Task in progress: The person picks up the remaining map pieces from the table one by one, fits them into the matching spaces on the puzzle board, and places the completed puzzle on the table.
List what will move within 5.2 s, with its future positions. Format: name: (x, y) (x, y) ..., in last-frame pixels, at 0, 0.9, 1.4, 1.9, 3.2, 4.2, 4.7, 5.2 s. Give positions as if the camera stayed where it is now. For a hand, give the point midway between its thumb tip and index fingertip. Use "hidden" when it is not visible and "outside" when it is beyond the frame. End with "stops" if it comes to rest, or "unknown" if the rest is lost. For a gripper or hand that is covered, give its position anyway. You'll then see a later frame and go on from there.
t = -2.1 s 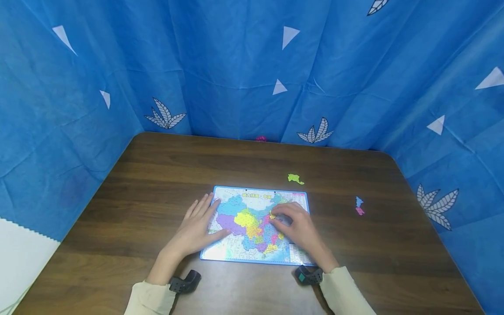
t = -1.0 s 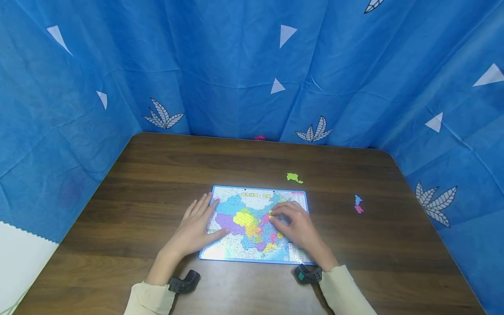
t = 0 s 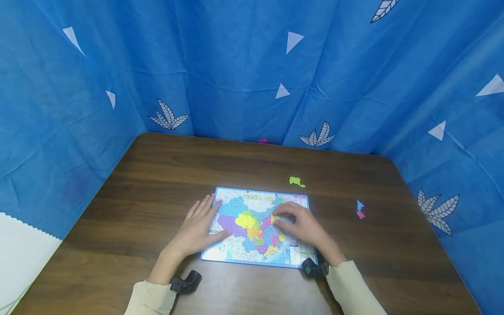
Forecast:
lime green puzzle piece: (295, 181) (295, 181) (296, 181) (295, 183) (303, 184) (304, 184) stops
right hand: (273, 222) (292, 197) (296, 193) (297, 191) (308, 192) stops

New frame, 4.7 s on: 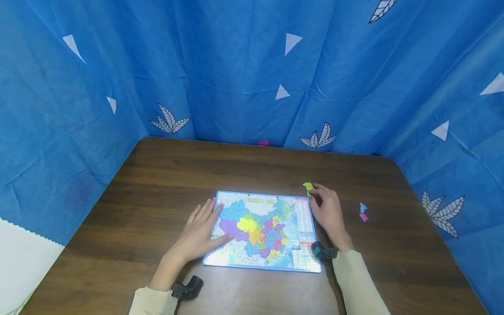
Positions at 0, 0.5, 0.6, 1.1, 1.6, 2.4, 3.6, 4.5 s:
lime green puzzle piece: (308, 187) (309, 187) (309, 187) (310, 189) (308, 190) (309, 190) (309, 191) (298, 196)
right hand: (311, 196) (311, 195) (311, 195) (311, 197) (312, 195) (312, 196) (312, 195) (301, 202)

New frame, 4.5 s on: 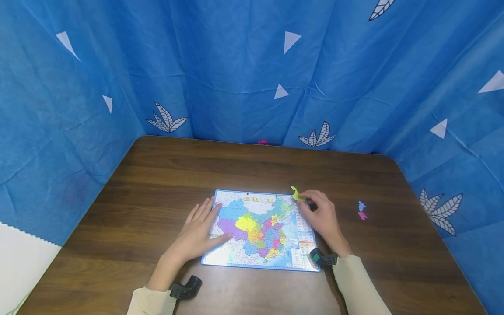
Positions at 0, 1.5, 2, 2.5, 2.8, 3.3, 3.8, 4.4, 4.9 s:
lime green puzzle piece: (297, 195) (286, 203) stops
right hand: (300, 201) (289, 211) stops

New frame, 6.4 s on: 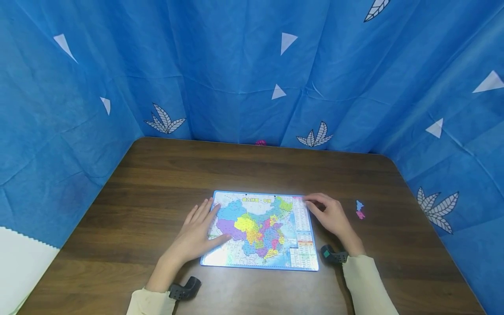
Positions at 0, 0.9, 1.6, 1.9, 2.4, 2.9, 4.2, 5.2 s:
right hand: (306, 203) (310, 198) (319, 196) (324, 196) (324, 197) (320, 198) (333, 194) (355, 198)

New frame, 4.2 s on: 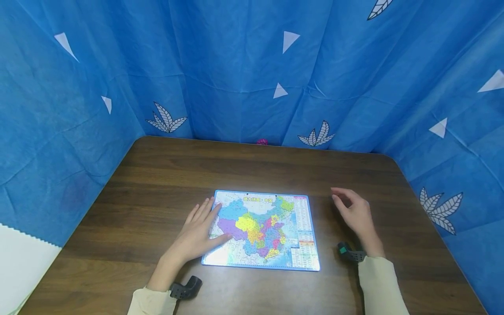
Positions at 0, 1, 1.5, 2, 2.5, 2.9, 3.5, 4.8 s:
light blue puzzle piece: hidden hidden (354, 201) (351, 200) (347, 198) (344, 200) (333, 201) (322, 205)
right hand: (335, 194) (357, 198) (353, 198) (354, 198) (352, 198) (347, 201) (336, 200) (325, 204)

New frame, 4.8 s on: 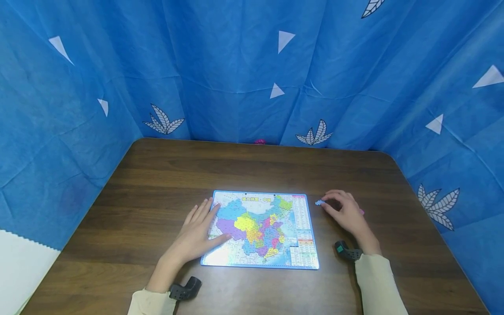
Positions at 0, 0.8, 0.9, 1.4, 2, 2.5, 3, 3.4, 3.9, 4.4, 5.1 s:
light blue puzzle piece: (320, 203) (320, 201) (320, 201) (317, 200) (308, 201) (301, 205) (296, 207) (295, 207) (293, 206) (287, 211) (286, 211)
right hand: (324, 203) (325, 204) (325, 204) (322, 204) (313, 205) (304, 208) (299, 209) (299, 209) (296, 210) (289, 215) (287, 215)

